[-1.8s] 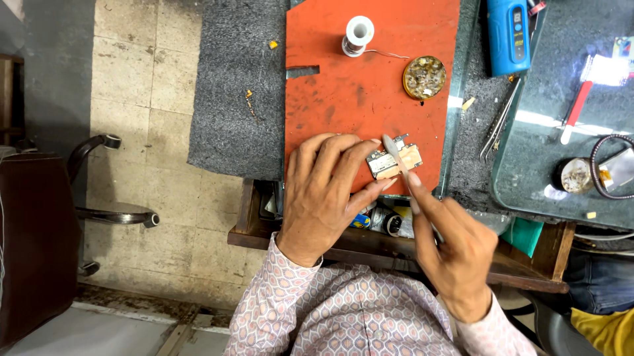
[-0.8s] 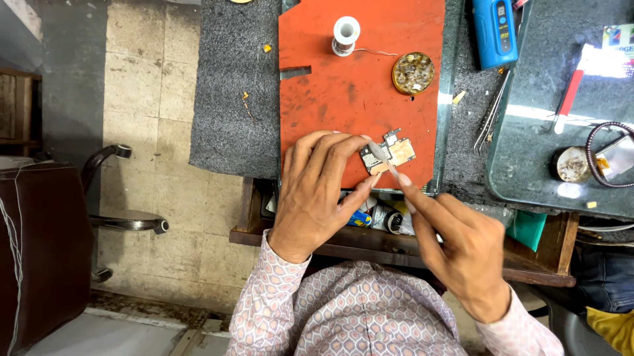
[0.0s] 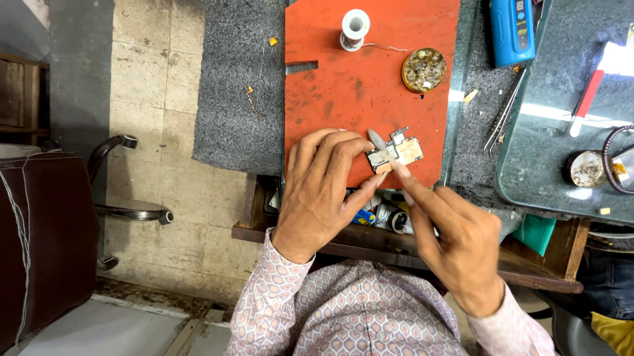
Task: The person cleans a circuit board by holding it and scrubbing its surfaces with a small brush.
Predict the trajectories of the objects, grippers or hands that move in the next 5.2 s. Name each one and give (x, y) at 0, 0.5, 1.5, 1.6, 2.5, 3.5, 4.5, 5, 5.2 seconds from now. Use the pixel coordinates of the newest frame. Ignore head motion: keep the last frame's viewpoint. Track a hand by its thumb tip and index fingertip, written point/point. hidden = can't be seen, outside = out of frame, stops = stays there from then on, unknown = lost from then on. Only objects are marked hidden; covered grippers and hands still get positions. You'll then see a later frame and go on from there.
gray and white toothbrush: (394, 163) (412, 175) (418, 190) (413, 181) (425, 176) (426, 163) (427, 168) (427, 170) (430, 180)
left hand: (380, 177)/(364, 142) (379, 176)/(365, 141) (379, 180)/(372, 146) (379, 182)/(375, 148) (381, 179)/(377, 152) (380, 176)/(379, 157) stops
right hand: (415, 201)/(405, 172) (425, 202)/(420, 171) (429, 220)/(424, 190) (427, 214)/(421, 185) (437, 213)/(433, 182) (434, 204)/(432, 171) (436, 208)/(436, 175) (435, 205)/(435, 177) (437, 212)/(439, 183)

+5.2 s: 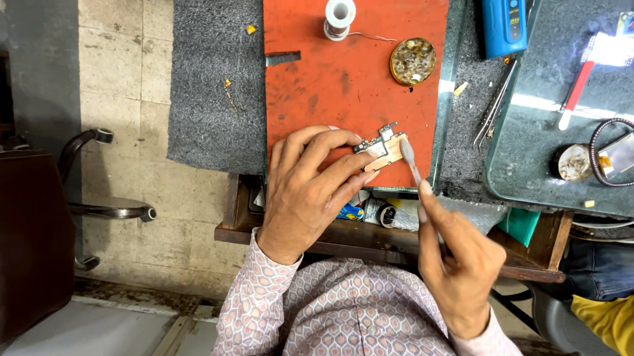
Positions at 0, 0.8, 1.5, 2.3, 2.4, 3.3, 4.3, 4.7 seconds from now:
gray and white toothbrush: (418, 180) (414, 177) (406, 185) (415, 168) (413, 172) (397, 200) (443, 199) (445, 211)
left hand: (367, 177)/(368, 157) (367, 181)/(368, 159) (365, 180)/(367, 160) (367, 181)/(367, 161) (367, 180)/(367, 161) (362, 183)/(365, 161) (351, 176)/(382, 141) (356, 189)/(391, 129)
right hand: (426, 212)/(427, 184) (423, 212)/(423, 186) (418, 220)/(415, 188) (423, 207)/(421, 180) (422, 207)/(421, 180) (414, 228)/(410, 201) (443, 229)/(451, 208) (446, 233)/(460, 214)

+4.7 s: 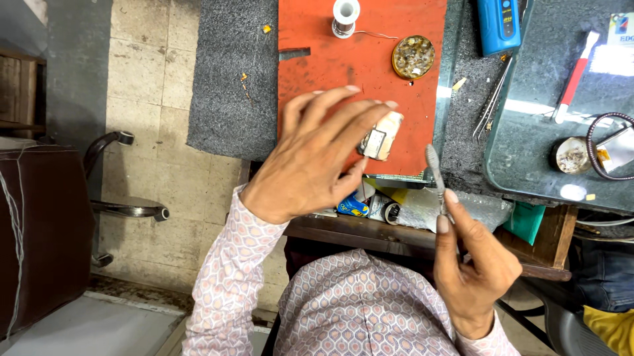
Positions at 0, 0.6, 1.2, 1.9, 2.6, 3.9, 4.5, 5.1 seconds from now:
gray and white toothbrush: (441, 192) (401, 177) (395, 168) (396, 139) (413, 157) (428, 160) (411, 175) (390, 145)
left hand: (358, 169)/(389, 109) (372, 165)/(360, 101) (369, 163)/(360, 104) (370, 163)/(359, 104) (370, 162)/(359, 103) (374, 162)/(380, 111) (379, 156)/(372, 95) (376, 157)/(365, 90)
right hand: (443, 213)/(454, 193) (412, 208)/(407, 175) (408, 199)/(401, 168) (411, 175)/(404, 152) (423, 183)/(424, 158) (435, 188)/(441, 163) (421, 202)/(423, 176) (407, 176)/(397, 144)

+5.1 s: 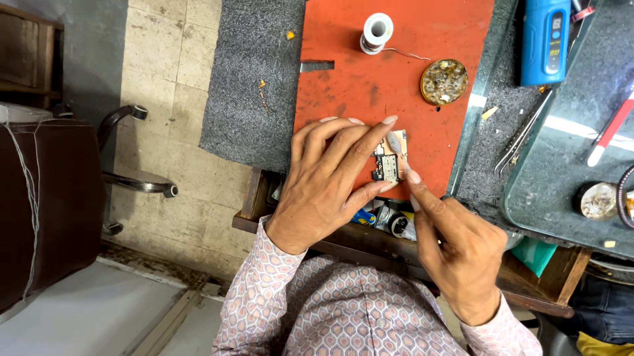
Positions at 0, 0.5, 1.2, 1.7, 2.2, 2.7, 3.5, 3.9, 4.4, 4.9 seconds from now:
small circuit board with copper shielding: (389, 156) (392, 152) (411, 150) (408, 164) stops
gray and white toothbrush: (406, 172) (427, 182) (504, 184) (488, 176) (460, 170) (463, 167) (467, 174) (459, 171) (460, 181) (443, 177)
left hand: (389, 185)/(387, 117) (390, 183)/(387, 114) (398, 177)/(399, 116) (390, 182)/(404, 125) (392, 185)/(399, 143) stops
right hand: (420, 205)/(414, 174) (437, 213)/(435, 184) (510, 198)/(514, 186) (499, 179)/(498, 164) (469, 171)/(484, 177) (470, 167)/(486, 174) (469, 170)/(483, 177) (465, 176)/(480, 178) (460, 179)/(477, 188) (459, 179)/(477, 186)

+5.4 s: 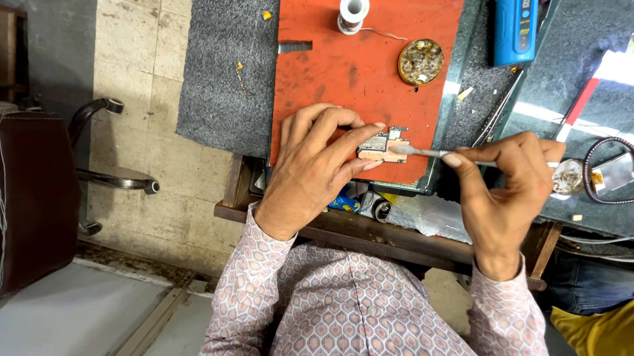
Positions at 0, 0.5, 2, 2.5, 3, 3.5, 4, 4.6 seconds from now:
gray and white toothbrush: (441, 154) (429, 163) (446, 154) (431, 165) (436, 144) (410, 148) (425, 160) (411, 152)
left hand: (368, 169)/(379, 125) (370, 168)/(381, 125) (374, 173)/(377, 126) (372, 169)/(373, 117) (371, 168)/(371, 111) (372, 168)/(371, 106) (370, 167)/(372, 109) (369, 168)/(371, 125)
right hand: (443, 154)/(458, 160) (436, 158)/(450, 165) (452, 151)/(470, 160) (441, 172)/(441, 164) (443, 149)/(445, 149) (420, 151)/(429, 155) (431, 162)/(440, 165) (422, 154)/(429, 159)

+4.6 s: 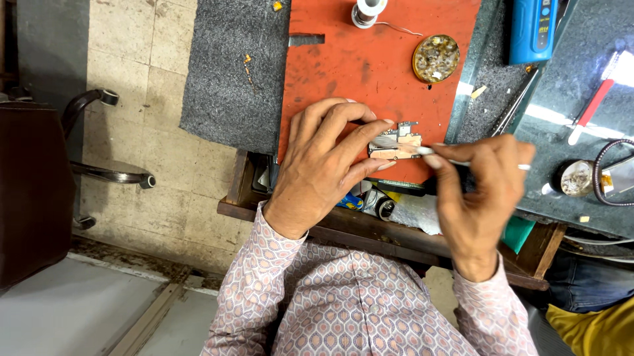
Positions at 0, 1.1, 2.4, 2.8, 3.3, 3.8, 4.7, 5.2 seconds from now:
small circuit board with copper shielding: (395, 142) (399, 142) (381, 134) stops
gray and white toothbrush: (424, 150) (461, 149) (465, 160) (448, 162) (442, 164) (414, 164) (406, 163) (405, 163)
left hand: (382, 166)/(385, 122) (386, 164)/(390, 120) (383, 165)/(384, 113) (381, 161)/(383, 112) (378, 157)/(382, 109) stops
right hand: (434, 152)/(443, 157) (470, 153)/(480, 154) (474, 182)/(481, 161) (454, 184)/(459, 164) (446, 182)/(455, 155) (422, 187)/(426, 157) (413, 194)/(415, 160) (413, 194)/(415, 162)

